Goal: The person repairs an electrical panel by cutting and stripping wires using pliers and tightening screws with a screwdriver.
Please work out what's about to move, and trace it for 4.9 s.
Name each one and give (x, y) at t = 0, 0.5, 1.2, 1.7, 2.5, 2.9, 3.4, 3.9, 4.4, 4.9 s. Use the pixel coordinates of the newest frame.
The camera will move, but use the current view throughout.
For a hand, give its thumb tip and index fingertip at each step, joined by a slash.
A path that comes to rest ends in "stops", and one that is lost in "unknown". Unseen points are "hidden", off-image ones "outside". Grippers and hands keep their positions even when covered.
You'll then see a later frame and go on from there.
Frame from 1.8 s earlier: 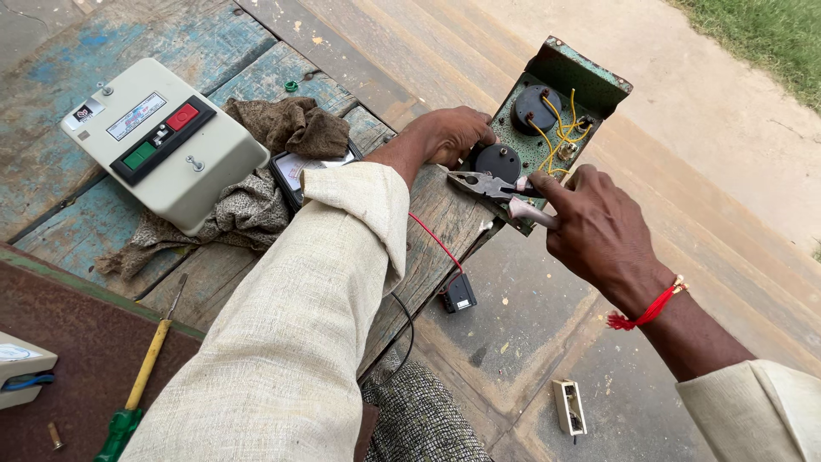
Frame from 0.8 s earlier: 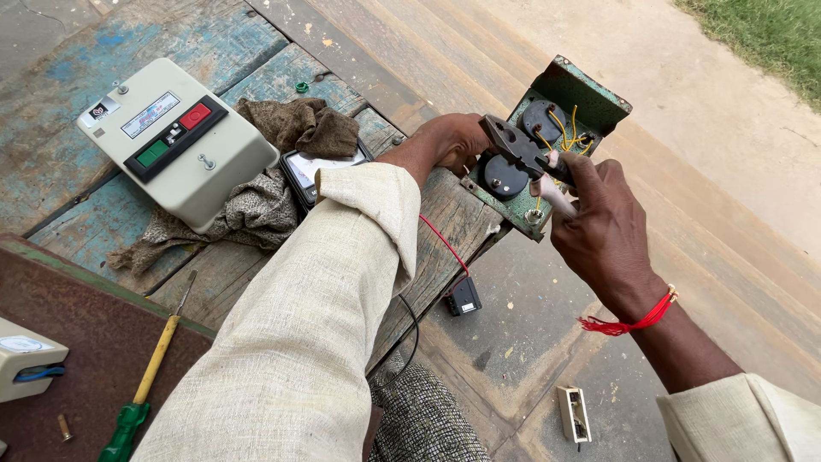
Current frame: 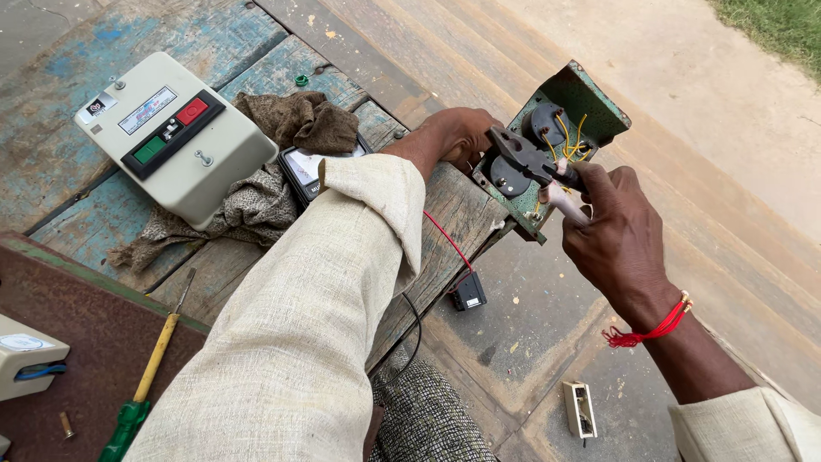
green metal meter panel with yellow wires: (544, 151) (550, 135) (552, 123) (559, 128) (553, 135) (553, 143) (551, 72) (455, 54) (174, 176) (80, 354)
pliers with pink handles: (548, 177) (548, 190) (518, 202) (523, 204) (519, 202) (548, 185) (568, 255) (515, 290) (385, 418) outside
left hand: (505, 149)/(511, 155) (508, 138)/(511, 137) (506, 136)/(518, 103) (507, 139)/(516, 105) (508, 146)/(513, 122) (510, 149)/(518, 128) (508, 90)/(504, 57) (424, 100)/(377, 59) (156, 264)/(38, 225) (58, 422)/(25, 375)
right hand: (557, 208)/(562, 180) (577, 233)/(577, 192) (551, 224)/(557, 190) (572, 216)/(565, 183) (563, 230)/(564, 183) (581, 239)/(586, 186) (551, 303)/(555, 288) (505, 349)/(507, 298) outside/(394, 412) outside

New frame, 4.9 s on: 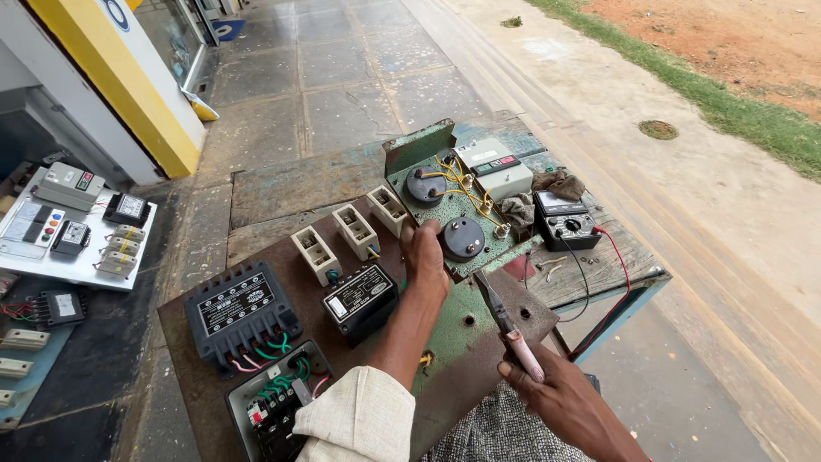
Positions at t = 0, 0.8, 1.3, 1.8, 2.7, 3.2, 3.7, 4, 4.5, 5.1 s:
green metal meter panel with yellow wires: (455, 205) (425, 236) (431, 251) (444, 262) (444, 266) (429, 267) (426, 272) (424, 271) (415, 266) (412, 263)
pliers with pink handles: (509, 331) (491, 360) (489, 374) (494, 392) (499, 406) (504, 428) (498, 421) (501, 416) (501, 404) (491, 408)
left hand: (438, 223)/(428, 208) (411, 256)/(398, 236) (414, 271)/(404, 257) (425, 277)/(416, 255) (424, 286)/(415, 262) (412, 291)/(400, 266) (409, 292)/(399, 268) (407, 294)/(395, 267) (401, 292)/(389, 266) (399, 290)/(388, 264)
right hand: (506, 365)/(516, 369) (497, 417)/(494, 398) (486, 433)/(486, 392) outside/(498, 416) outside/(503, 433) outside/(497, 459) outside (491, 458)/(492, 427) (488, 447)/(490, 437) (482, 451)/(488, 451)

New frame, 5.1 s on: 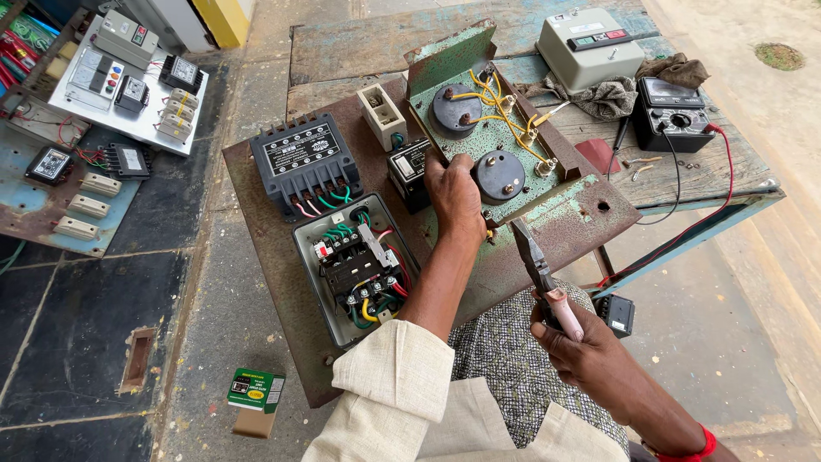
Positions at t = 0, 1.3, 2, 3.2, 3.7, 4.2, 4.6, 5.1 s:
green metal meter panel with yellow wires: (488, 133) (485, 139) (482, 142) (538, 161) (532, 160) (507, 145) (485, 131) (471, 136)
pliers with pink handles: (546, 287) (556, 292) (562, 301) (598, 245) (604, 248) (635, 252) (610, 277) (595, 285)
left hand: (468, 160)/(460, 133) (466, 165)/(454, 137) (464, 163)/(444, 134) (508, 171)/(461, 140) (504, 169)/(454, 137) (483, 165)/(428, 115) (466, 157)/(409, 98) (452, 163)/(394, 99)
right hand: (530, 323)/(534, 326) (542, 326)/(536, 311) (553, 337)/(542, 323) (575, 251)/(620, 209) (585, 259)/(633, 213) (616, 266)/(622, 219) (584, 301)/(578, 260) (581, 315)/(571, 275)

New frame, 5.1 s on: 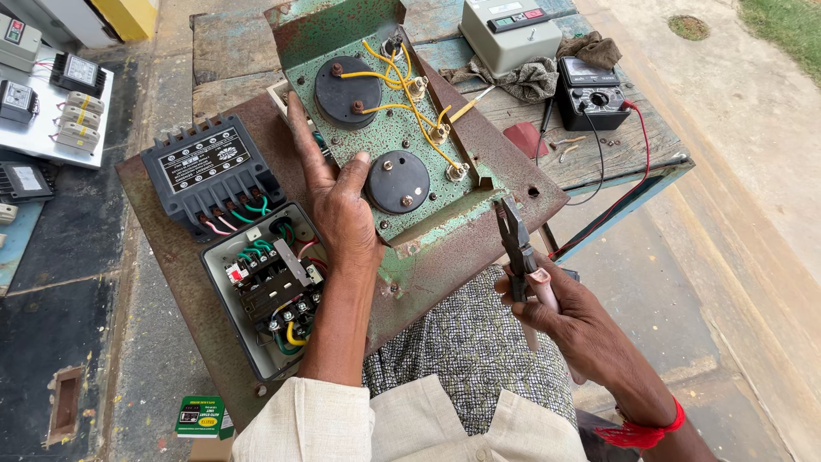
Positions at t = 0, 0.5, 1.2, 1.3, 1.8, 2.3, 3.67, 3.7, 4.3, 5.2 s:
green metal meter panel with yellow wires: (385, 131) (386, 140) (384, 144) (379, 145) (458, 205) (465, 227) (414, 233) (414, 233) (441, 208) (435, 191)
pliers with pink handles: (530, 273) (521, 283) (506, 293) (513, 292) (542, 224) (534, 230) (499, 215) (497, 213) (508, 198) (508, 198)
grey-brown cloth rag: (536, 77) (536, 77) (536, 77) (536, 77) (536, 77) (536, 77) (536, 77) (536, 77) (536, 77) (509, 75)
left hand: (367, 162)/(292, 95) (367, 172)/(303, 105) (361, 174)/(298, 111) (356, 173)/(292, 113) (419, 221)/(408, 157) (425, 193)/(429, 174) (384, 162)/(377, 142) (384, 160)/(377, 143) (407, 136)/(403, 126) (403, 127)/(399, 125)
right hand: (518, 307)/(507, 265) (493, 315)/(487, 283) (489, 318)/(484, 304) (501, 311)/(489, 296) (523, 232)/(515, 216) (507, 250)/(510, 215) (501, 249)/(516, 226) (501, 245)/(517, 221) (500, 157)/(510, 139) (519, 67)/(526, 79)

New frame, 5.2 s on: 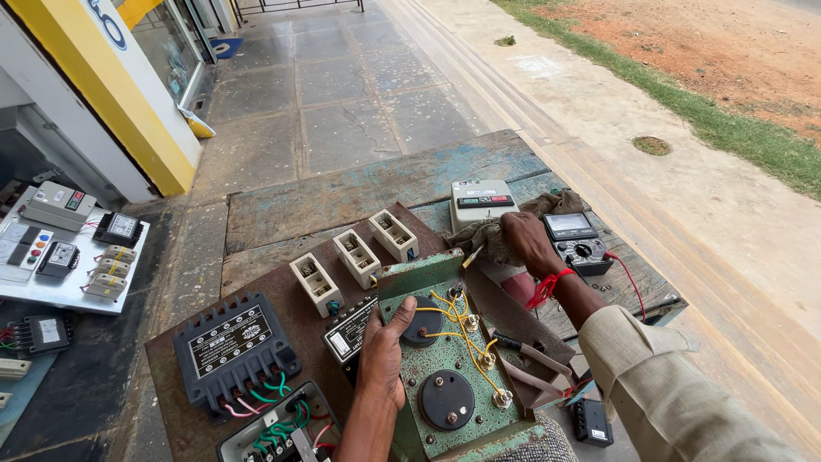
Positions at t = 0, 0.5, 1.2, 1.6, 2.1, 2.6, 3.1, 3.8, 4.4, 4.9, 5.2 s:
green metal meter panel with yellow wires: (446, 357) (444, 354) (447, 352) (449, 357) (448, 365) (410, 355) (414, 374) (416, 376) (423, 383) stops
green-handled screwdriver with yellow shaft: (466, 264) (466, 264) (466, 264) (466, 264) (466, 264) (466, 264) (461, 311) (534, 245) (497, 264) (487, 273) (512, 289)
grey-brown cloth rag: (500, 235) (504, 249) (506, 289) (471, 335) (503, 323) (507, 287) (472, 290) stops
left hand: (411, 302)/(407, 294) (408, 301)/(402, 293) (404, 302)/(396, 289) (415, 310)/(394, 291) (412, 317)/(385, 300) (363, 312)/(343, 300) (377, 326)/(358, 309) (381, 327)/(365, 309) (392, 329)/(356, 311) (403, 339)/(382, 316) (397, 337)/(378, 313)
right hand: (507, 223)/(516, 232) (520, 216)/(508, 226) (528, 218)/(515, 219) (467, 305)/(440, 278) (536, 276)/(530, 265) (548, 227)/(540, 214) (466, 291)/(468, 274) (541, 238)/(528, 229) (486, 261)/(479, 252) (478, 270)/(476, 264) (512, 265)/(512, 277)

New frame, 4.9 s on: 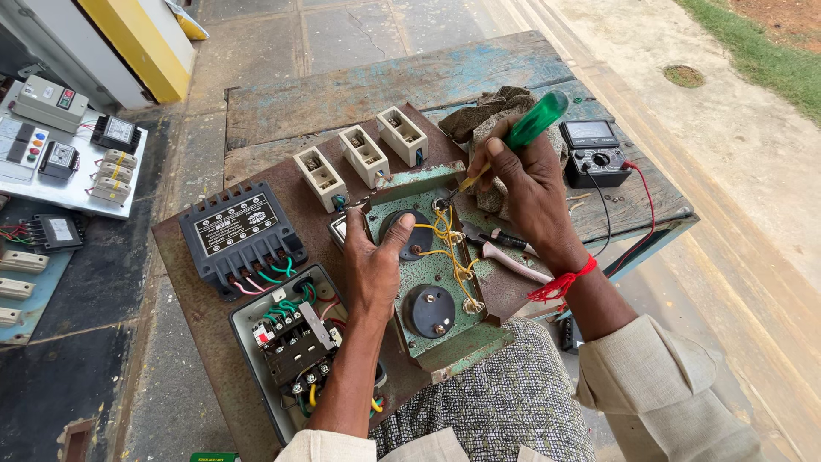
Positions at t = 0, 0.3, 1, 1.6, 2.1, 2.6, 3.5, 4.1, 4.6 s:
green metal meter panel with yellow wires: (428, 269) (428, 268) (433, 268) (434, 268) (434, 272) (437, 273) (441, 277) stops
green-handled screwdriver with yellow shaft: (504, 150) (530, 169) (558, 137) (531, 152) (525, 163) (518, 175) (536, 162) (545, 150) (563, 134)
left hand: (410, 219)/(389, 199) (404, 216)/(385, 196) (407, 215)/(390, 199) (411, 217)/(393, 199) (419, 220)/(398, 200) (425, 221)/(402, 204) (430, 226)/(410, 206) stops
right hand: (496, 145)/(493, 142) (531, 143)/(529, 158) (566, 118)/(557, 132) (535, 141)/(529, 148) (513, 150)/(525, 176) (501, 160)/(512, 187) (523, 146)/(536, 176) (533, 142)/(553, 168) (553, 133)/(570, 160)

